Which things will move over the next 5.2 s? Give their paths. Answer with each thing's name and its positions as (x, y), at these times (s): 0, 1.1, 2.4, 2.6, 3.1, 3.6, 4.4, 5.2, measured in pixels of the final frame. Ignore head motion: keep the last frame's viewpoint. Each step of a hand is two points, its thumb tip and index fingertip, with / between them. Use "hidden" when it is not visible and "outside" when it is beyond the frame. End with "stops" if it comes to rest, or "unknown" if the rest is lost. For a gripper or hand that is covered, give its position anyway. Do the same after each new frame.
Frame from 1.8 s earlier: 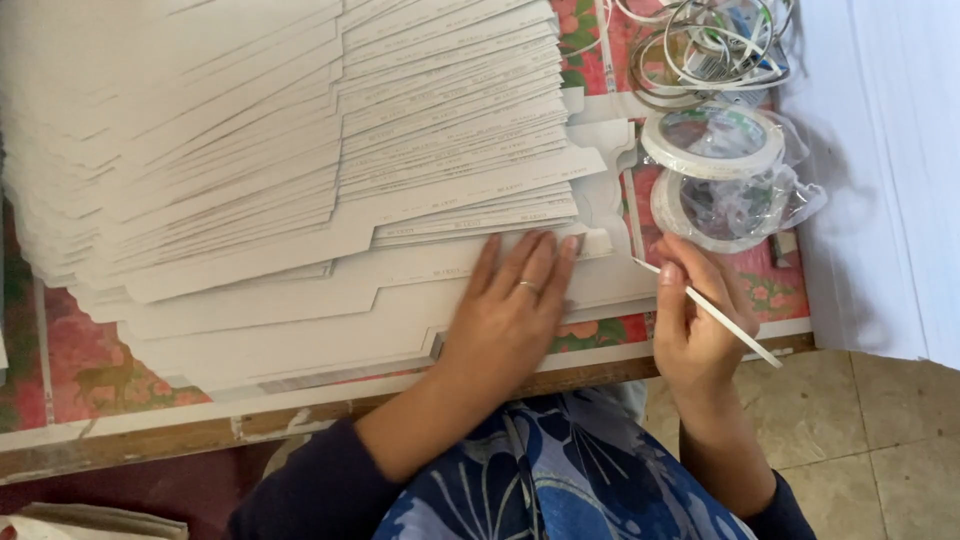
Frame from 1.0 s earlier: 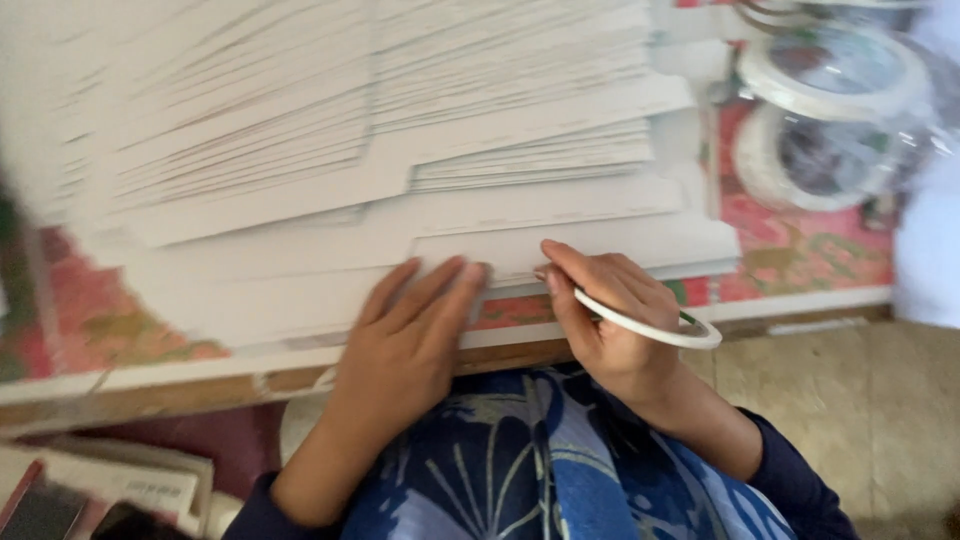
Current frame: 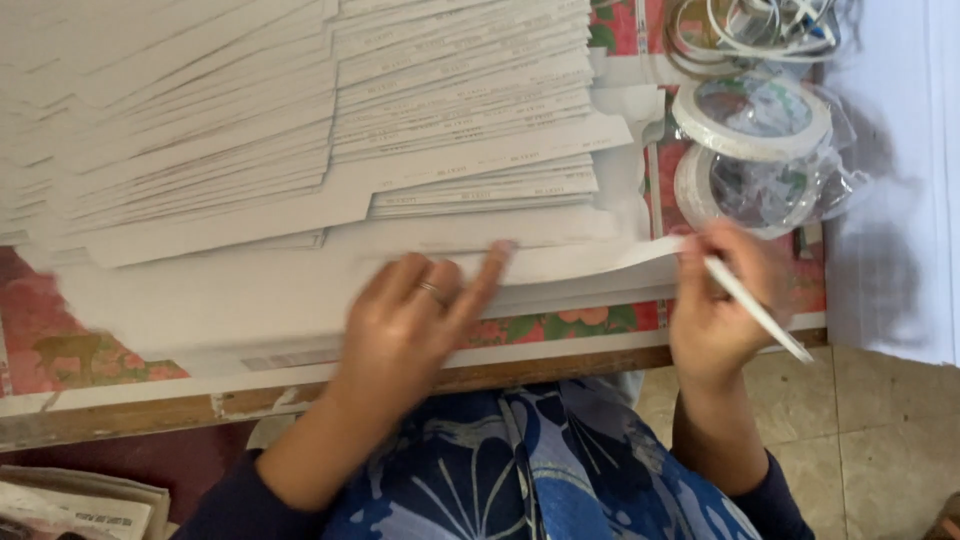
thin white tape roll: (758, 309) (585, 326) (779, 332) (729, 389) (584, 338) (763, 327) (748, 321) (589, 339)
small metal blade: (510, 246) (440, 295) (613, 246) (645, 259) (408, 312) (461, 300) (509, 219) (409, 311)
white die-cut paper sheet: (367, 289) (339, 256) hidden hidden hidden hidden hidden hidden
white die-cut paper sheet: hidden (376, 304) (363, 277) (359, 280) (349, 278) hidden hidden hidden
white die-cut paper sheet: hidden hidden (371, 324) (371, 324) (371, 324) (400, 296) (372, 265) (336, 277)
left hand: (451, 270)/(504, 244) (417, 335)/(435, 291) (611, 307)/(608, 243) (637, 343)/(641, 253) (393, 347)/(404, 306) (434, 334)/(455, 301) (467, 239)/(506, 213) (392, 347)/(403, 308)
right hand: (690, 240)/(716, 231) (498, 284)/(490, 259) (711, 259)/(716, 231) (649, 312)/(659, 307) (499, 293)/(482, 278) (694, 261)/(706, 261) (686, 278)/(667, 240) (505, 293)/(491, 276)

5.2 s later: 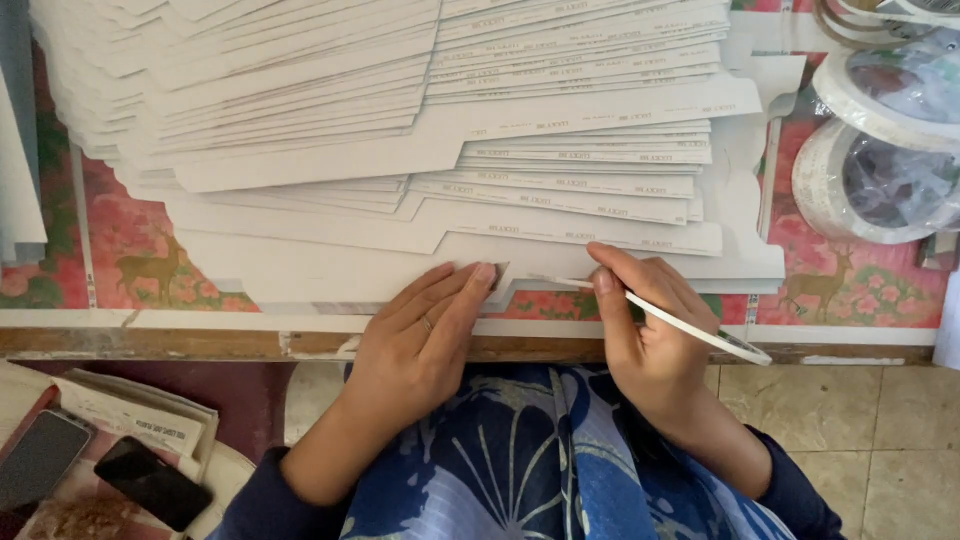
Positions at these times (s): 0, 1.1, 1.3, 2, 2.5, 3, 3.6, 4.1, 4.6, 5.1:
thin white tape roll: (698, 327) (925, 350) (896, 331) (855, 363) (849, 376) (642, 324) (832, 348) (908, 356) (883, 357) (862, 353)
small metal blade: (498, 273) (696, 249) (628, 168) (568, 257) (458, 216) (447, 248) (482, 238) (802, 255) (653, 195) (726, 221)
white die-cut paper sheet: (450, 270) (489, 269) (478, 219) (440, 233) hidden hidden hidden hidden hidden hidden
white die-cut paper sheet: hidden hidden hidden hidden (432, 246) (428, 243) (428, 243) (448, 251) (455, 233) (445, 217)
left hand: (474, 308)/(495, 269) (603, 264)/(690, 243) (577, 194)/(625, 159) (538, 333)/(565, 257) (469, 304)/(450, 222) (442, 297)/(437, 247) (463, 291)/(487, 245) (723, 294)/(800, 258) (605, 212)/(642, 203) (720, 295)/(717, 217)
right hand: (605, 267)/(591, 246) (862, 256)/(875, 258) (832, 283)/(797, 222) (751, 299)/(801, 251) (756, 305)/(800, 247) (544, 257)/(526, 233) (754, 255)/(763, 249) (800, 256)/(813, 248) (808, 265)/(813, 246) (794, 264)/(802, 239)

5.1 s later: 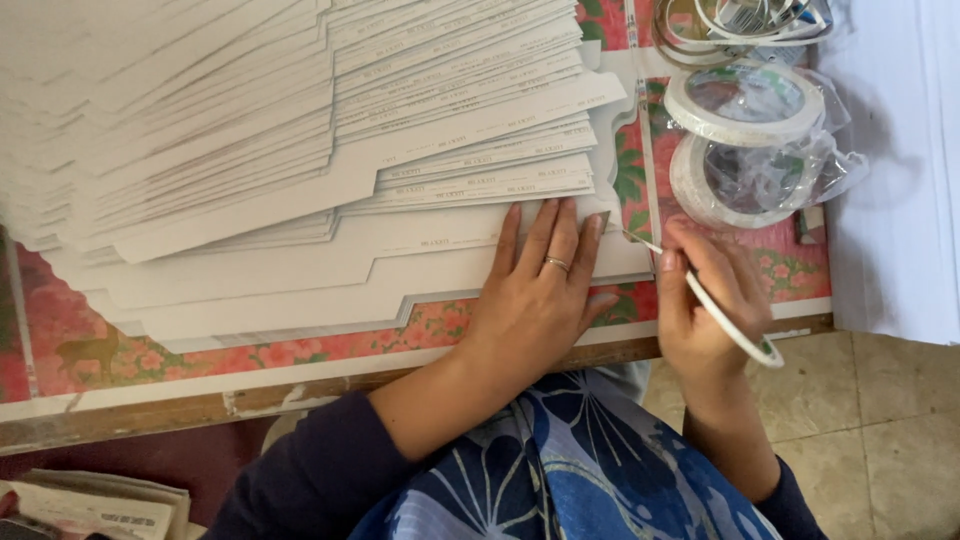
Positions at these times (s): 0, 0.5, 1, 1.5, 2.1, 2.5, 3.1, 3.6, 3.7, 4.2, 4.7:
thin white tape roll: (734, 320) (563, 321) (713, 314) (757, 300) (721, 318) (588, 315) (726, 307) (751, 300) (774, 311) (734, 313) (532, 309)
small metal blade: (605, 222) (384, 249) (414, 276) (648, 233) (576, 231) (415, 241) (418, 280) (654, 257) (589, 240) (577, 230) (361, 272)
white die-cut paper sheet: (353, 258) (333, 260) hidden hidden hidden hidden hidden hidden hidden hidden hidden
white die-cut paper sheet: (367, 303) (367, 303) (367, 303) (365, 296) (341, 257) (318, 256) hidden hidden hidden hidden hidden
white die-cut paper sheet: hidden hidden hidden hidden (355, 298) (355, 298) (355, 298) (357, 298) (367, 277) (342, 258) (303, 264)
left hand: (616, 288)/(595, 220) (370, 302)/(372, 259) (391, 312)/(406, 280) (585, 292)/(636, 234) (592, 295)/(571, 230) (397, 298)/(402, 242) (400, 317)/(411, 282) (598, 304)/(637, 258) (535, 275)/(571, 242) (582, 296)/(569, 228) (352, 315)/(345, 277)
right hand: (666, 251)/(667, 228) (481, 285)/(465, 262) (651, 245)/(659, 242) (668, 240)/(674, 237) (655, 248)/(652, 229) (503, 286)/(490, 264) (653, 248)/(666, 231) (659, 253)/(662, 243) (693, 236)/(715, 236) (664, 248)/(664, 225) (463, 283)/(449, 264)

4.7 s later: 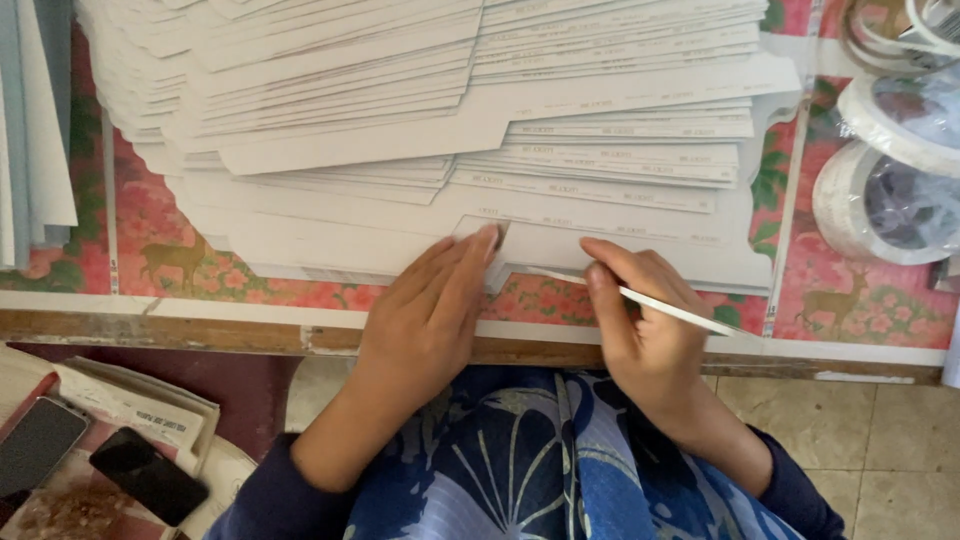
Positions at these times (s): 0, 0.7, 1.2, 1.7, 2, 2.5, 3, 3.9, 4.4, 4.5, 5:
thin white tape roll: (677, 310) (856, 341) (918, 350) (827, 386) (717, 329) (846, 349) (907, 341) (865, 371) (672, 321) (658, 317) (858, 354)
small metal blade: (499, 234) (568, 251) (696, 219) (730, 253) (569, 221) (521, 244) (854, 289) (743, 258) (493, 240) (488, 246) (576, 255)
white die-cut paper sheet: (450, 255) (450, 255) (482, 243) (442, 220) (448, 225) hidden hidden hidden hidden hidden hidden
white die-cut paper sheet: hidden hidden hidden (450, 259) (450, 259) (450, 259) (475, 263) (463, 243) (456, 228) (456, 228) hidden
left hand: (476, 277)/(487, 236) (545, 293)/(563, 252) (604, 230)/(694, 212) (720, 307)/(728, 244) (529, 272)/(561, 226) (494, 286)/(511, 242) (773, 324)/(843, 285) (726, 326)/(745, 251) (473, 286)/(482, 240) (455, 287)/(478, 244) (550, 287)/(569, 259)
right hand: (601, 267)/(588, 244) (783, 260)/(791, 259) (862, 259)/(892, 260) (751, 303)/(753, 291) (631, 286)/(626, 252) (759, 267)/(769, 245) (791, 270)/(789, 265) (802, 280)/(806, 262) (587, 264)/(568, 242) (576, 257)/(559, 236) (802, 264)/(797, 260)

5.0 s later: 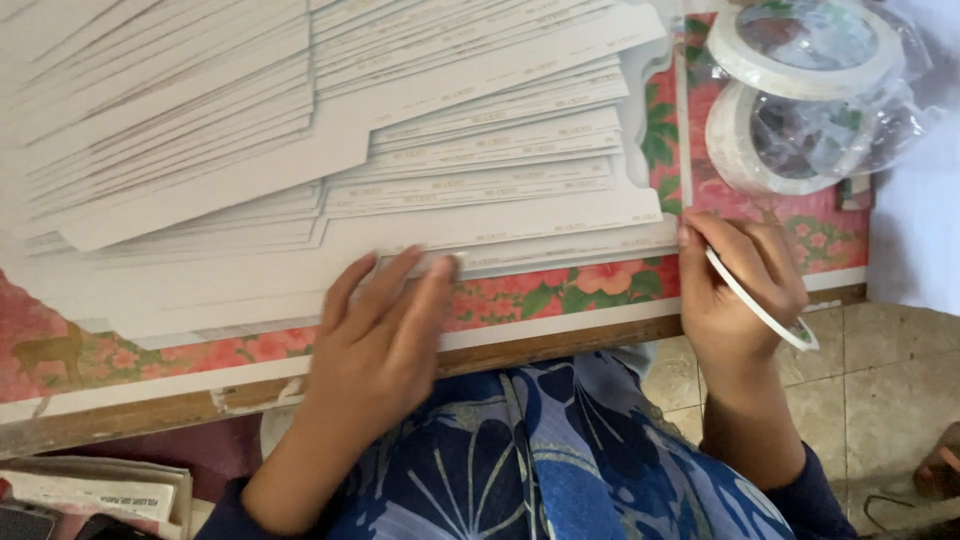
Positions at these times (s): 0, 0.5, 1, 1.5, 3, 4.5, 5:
thin white tape roll: (762, 300) (843, 295) (771, 312) (751, 310) (587, 350) (699, 371) (561, 335)
small metal blade: (456, 264) (589, 215) (594, 214) (571, 228) (401, 270) (620, 216) (366, 289)
white die-cut paper sheet: (375, 280) (386, 261) (335, 243) (329, 243) hidden hidden hidden
white die-cut paper sheet: hidden hidden (359, 286) (359, 286) (345, 278) (327, 256) (305, 262)
left hand: (437, 302)/(448, 270) (521, 251)/(571, 217) (561, 261)/(586, 212) (535, 272)/(564, 225) (369, 321)/(395, 271) (615, 277)/(615, 211) (339, 338)/(352, 295)
right hand: (696, 218)/(691, 216) (766, 212)/(812, 203) (707, 232)/(716, 195) (674, 238)/(678, 228) (489, 280)/(473, 250) (620, 280)/(609, 278) (470, 278)/(446, 258)

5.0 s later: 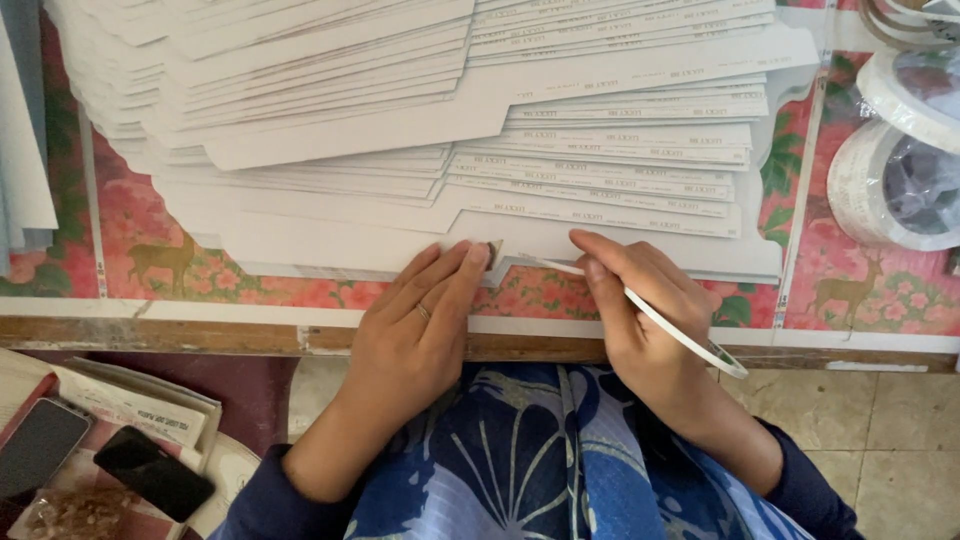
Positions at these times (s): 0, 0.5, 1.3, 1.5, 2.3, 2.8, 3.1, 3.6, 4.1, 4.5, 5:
thin white tape roll: (686, 332) (870, 345) (854, 329) (885, 358) (672, 317) (893, 349) (880, 349) (874, 316) (826, 412) (691, 305) (891, 329)
small metal blade: (494, 252) (540, 238) (619, 197) (604, 157) (496, 238) (534, 236) (774, 260) (693, 213) (781, 238) (489, 232) (529, 238)
white die-cut paper sheet: (450, 251) (450, 251) (464, 226) (466, 203) (441, 214) hidden hidden hidden hidden hidden hidden
white die-cut paper sheet: hidden hidden hidden hidden (454, 249) (454, 249) (459, 257) (467, 226) (464, 224) (455, 220) hidden
left hand: (456, 294)/(481, 254) (511, 273)/(537, 236) (551, 210)/(616, 189) (550, 182)/(599, 148) (456, 279)/(485, 239) (510, 272)/(525, 231) (689, 298)/(770, 258) (630, 229)/(698, 206) (733, 295)/(782, 234) (468, 283)/(479, 234) (502, 275)/(525, 237)
right hand: (598, 260)/(576, 237) (811, 252)/(813, 243) (805, 243)/(820, 233) (837, 273)/(838, 219) (587, 248)/(569, 223) (813, 256)/(827, 252) (797, 259)/(809, 260) (813, 234)/(817, 229) (732, 332)/(738, 317) (600, 257)/(585, 222) (815, 251)/(823, 230)

